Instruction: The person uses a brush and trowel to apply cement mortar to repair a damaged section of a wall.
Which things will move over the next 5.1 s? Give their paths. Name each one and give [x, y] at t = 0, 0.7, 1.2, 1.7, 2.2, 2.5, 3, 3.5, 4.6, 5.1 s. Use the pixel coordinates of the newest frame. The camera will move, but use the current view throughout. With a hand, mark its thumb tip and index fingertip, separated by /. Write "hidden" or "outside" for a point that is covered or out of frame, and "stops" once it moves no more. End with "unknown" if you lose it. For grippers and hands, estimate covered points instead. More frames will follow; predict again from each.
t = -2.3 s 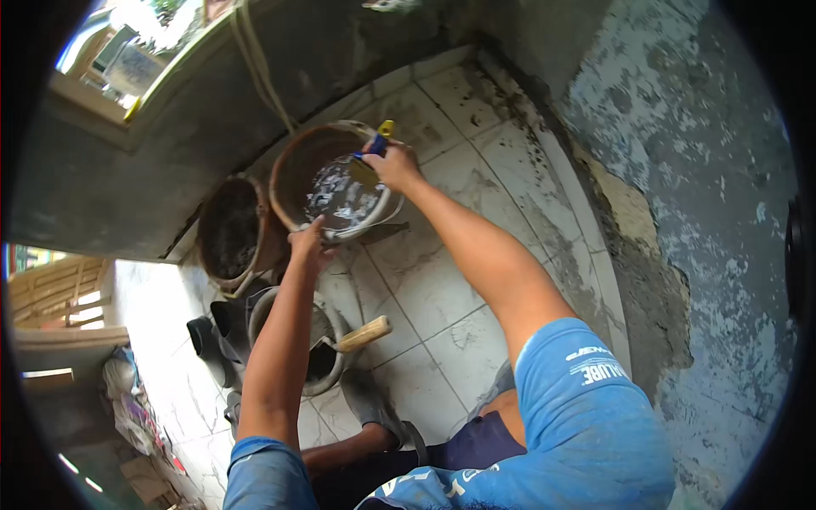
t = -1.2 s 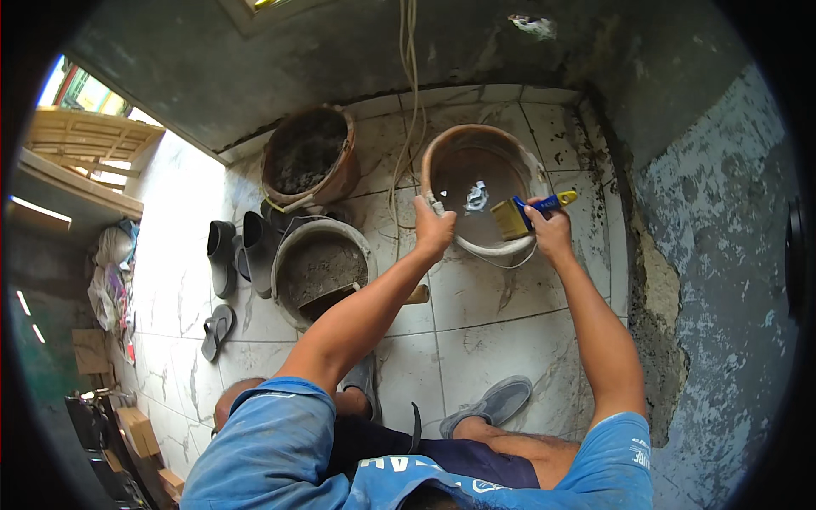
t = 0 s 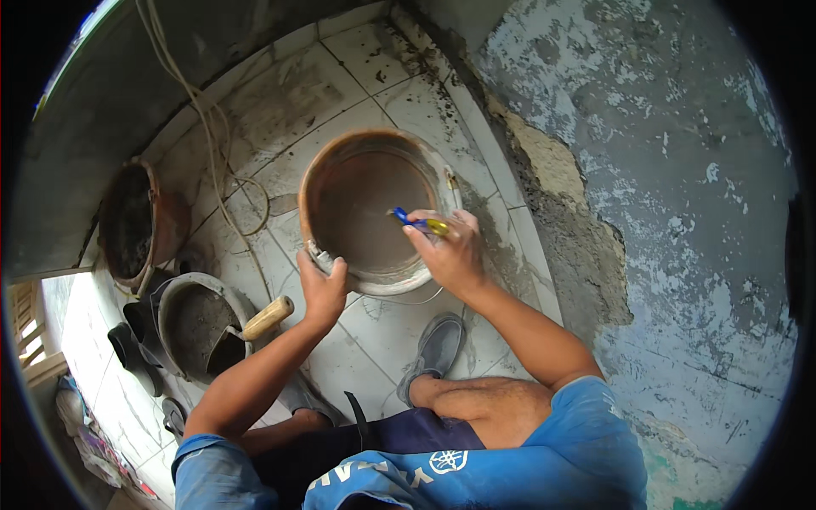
blue and yellow paintbrush: [414, 222] [529, 189] [583, 197] [401, 221] [563, 160] [584, 174] [397, 225] [489, 188] [416, 224] [541, 143]
left hand: [338, 259]/[319, 247] [346, 320]/[336, 309] [339, 341]/[330, 318] [334, 339]/[328, 315] [330, 339]/[324, 314] [336, 366]/[334, 339] [340, 366]/[338, 340] [333, 363]/[330, 340] [333, 359]/[331, 335] unknown
right hand: [411, 232]/[415, 222] [526, 187]/[529, 184] [580, 197]/[585, 191] [397, 229]/[400, 221] [560, 158]/[564, 154] [580, 175]/[584, 169] [398, 233]/[399, 224] [490, 183]/[493, 179] [411, 232]/[412, 223] [537, 141]/[539, 137]

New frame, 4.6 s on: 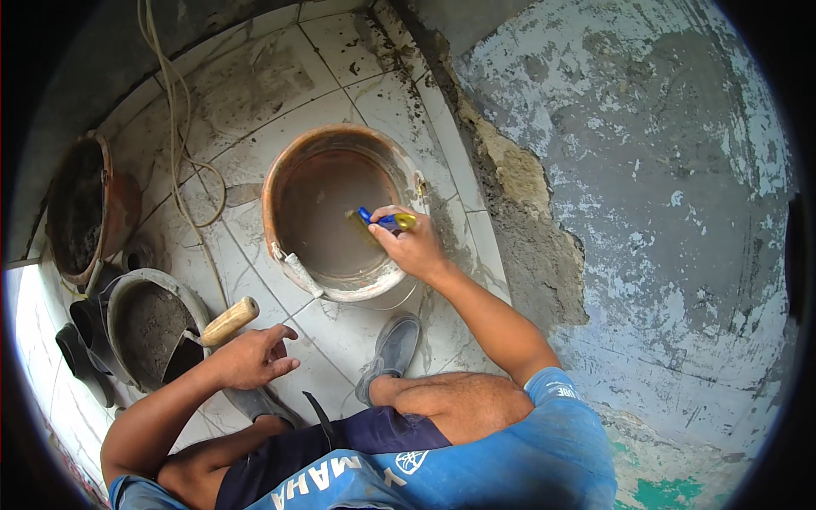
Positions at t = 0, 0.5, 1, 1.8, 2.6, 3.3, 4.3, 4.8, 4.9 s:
blue and yellow paintbrush: [379, 222] [506, 148] [527, 160] [387, 219] [512, 136] [374, 216] [502, 125] [467, 170] [399, 200]
right hand: [373, 230]/[374, 221] [503, 146]/[505, 142] [523, 158]/[527, 153] [385, 223]/[389, 214] [507, 137]/[514, 130] [369, 225]/[369, 216] [499, 127]/[503, 123] [460, 171]/[463, 164] [396, 210]/[396, 200]

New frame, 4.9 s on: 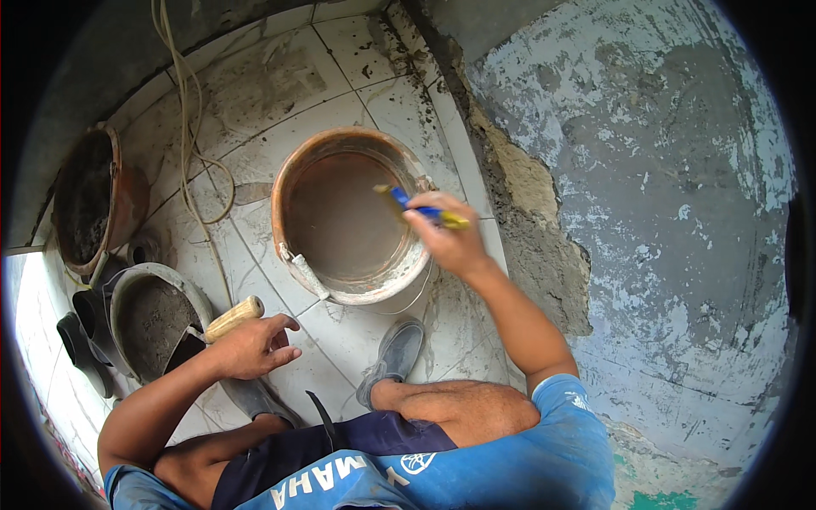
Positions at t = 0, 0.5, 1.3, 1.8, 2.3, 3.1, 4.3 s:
blue and yellow paintbrush: [414, 207] [399, 223] [565, 194] [371, 238] [417, 236] [564, 213] [520, 171]
right hand: [411, 217]/[412, 206] [396, 231]/[399, 220] [562, 195]/[567, 188] [375, 244]/[373, 235] [411, 238]/[418, 236] [563, 216]/[568, 213] [518, 171]/[521, 169]

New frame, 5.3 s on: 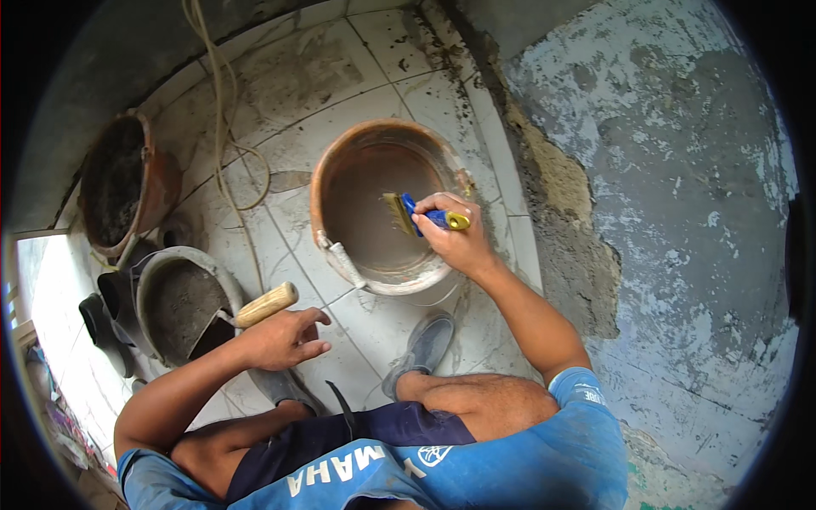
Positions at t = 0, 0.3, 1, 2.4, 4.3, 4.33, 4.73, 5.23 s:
blue and yellow paintbrush: [421, 215] [432, 222] [557, 146] [450, 217] [499, 206] [516, 197] [586, 188] [449, 225]
right hand: [419, 218]/[422, 212] [434, 222]/[436, 216] [561, 143]/[564, 142] [458, 213]/[461, 206] [497, 207]/[502, 199] [515, 199]/[519, 192] [585, 190]/[588, 184] [452, 229]/[457, 221]

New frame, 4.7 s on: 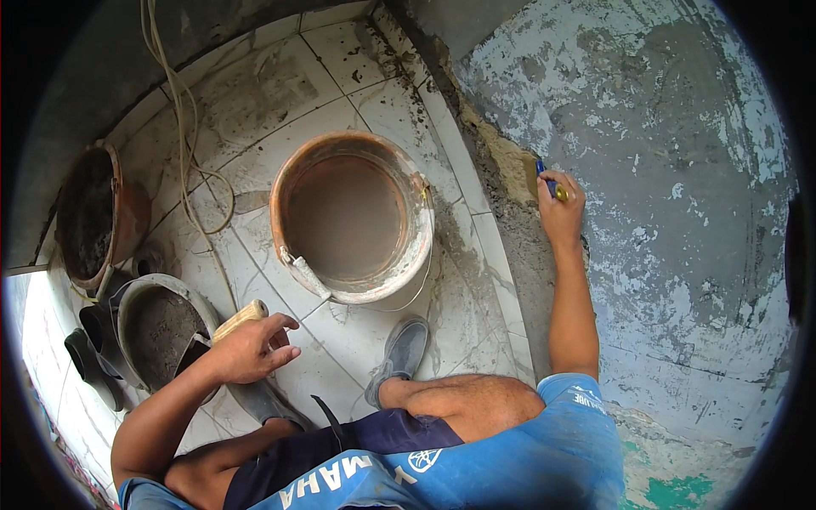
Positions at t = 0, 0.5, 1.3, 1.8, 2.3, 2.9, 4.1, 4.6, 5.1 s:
orange bucket of water: [352, 217] [352, 217] [352, 217] [352, 217] [352, 217] [352, 217] [329, 177] [259, 108] [229, 107]
blue and yellow paintbrush: [544, 180] [410, 231] [563, 217] [469, 229] [407, 228] [532, 163] [403, 166] [326, 77] [302, 90]
left hand: [297, 352]/[292, 330] [303, 357]/[299, 333] [291, 350]/[288, 326] [298, 353]/[295, 328] [298, 353]/[294, 329] [304, 352]/[300, 328] [271, 187]/[271, 180] [214, 130]/[209, 131] [203, 143]/[193, 157]
right hand: [544, 182]/[546, 176] [411, 235]/[415, 226] [555, 217]/[556, 211] [461, 234]/[466, 226] [404, 231]/[408, 225] [530, 164]/[532, 160] [405, 164]/[407, 158] [324, 74]/[330, 73] [337, 52]/[348, 44]

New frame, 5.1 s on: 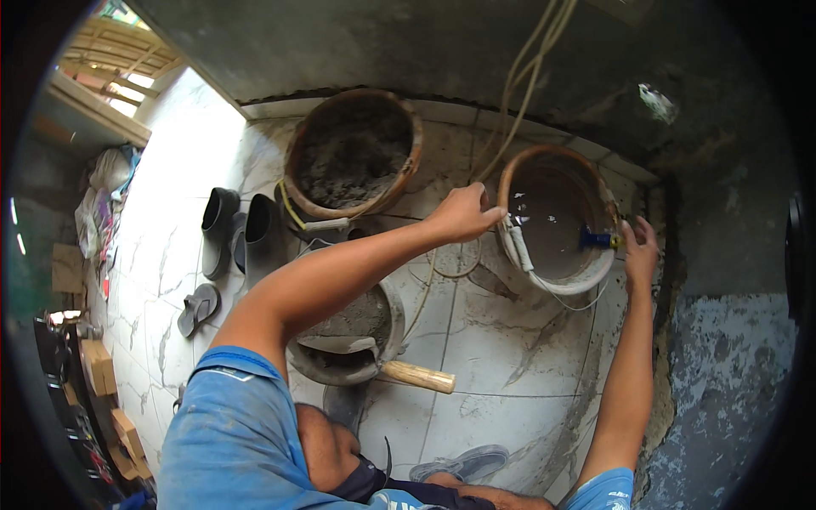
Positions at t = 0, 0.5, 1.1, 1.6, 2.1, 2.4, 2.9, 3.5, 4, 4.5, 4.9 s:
wooden-handled trowel: [380, 366] [380, 366] [429, 327] [481, 197] [389, 171] [373, 179] [437, 194] [445, 217] [415, 196] [426, 205] [425, 209]
orange bucket of mortar: [353, 154] [353, 154] [353, 154] [359, 154] [384, 153] [383, 164] [382, 169] [418, 180] [418, 182] [415, 184] [425, 180]
left hand: [499, 210]/[478, 208] [290, 249]/[278, 240] [314, 239]/[308, 205] [331, 153]/[326, 127] [319, 128]/[319, 124] [319, 155]/[325, 142] [321, 174]/[327, 157] [346, 160]/[347, 161] [342, 160]/[338, 163] stops
right hand: [626, 224]/[633, 220] [406, 361]/[432, 333] [437, 370]/[450, 343] [481, 253]/[501, 213] [416, 190]/[421, 182] [385, 193]/[388, 172] [420, 216]/[441, 195] [460, 237]/[473, 228] [429, 227]/[435, 231] [447, 232]/[457, 239] [434, 227]/[443, 234]

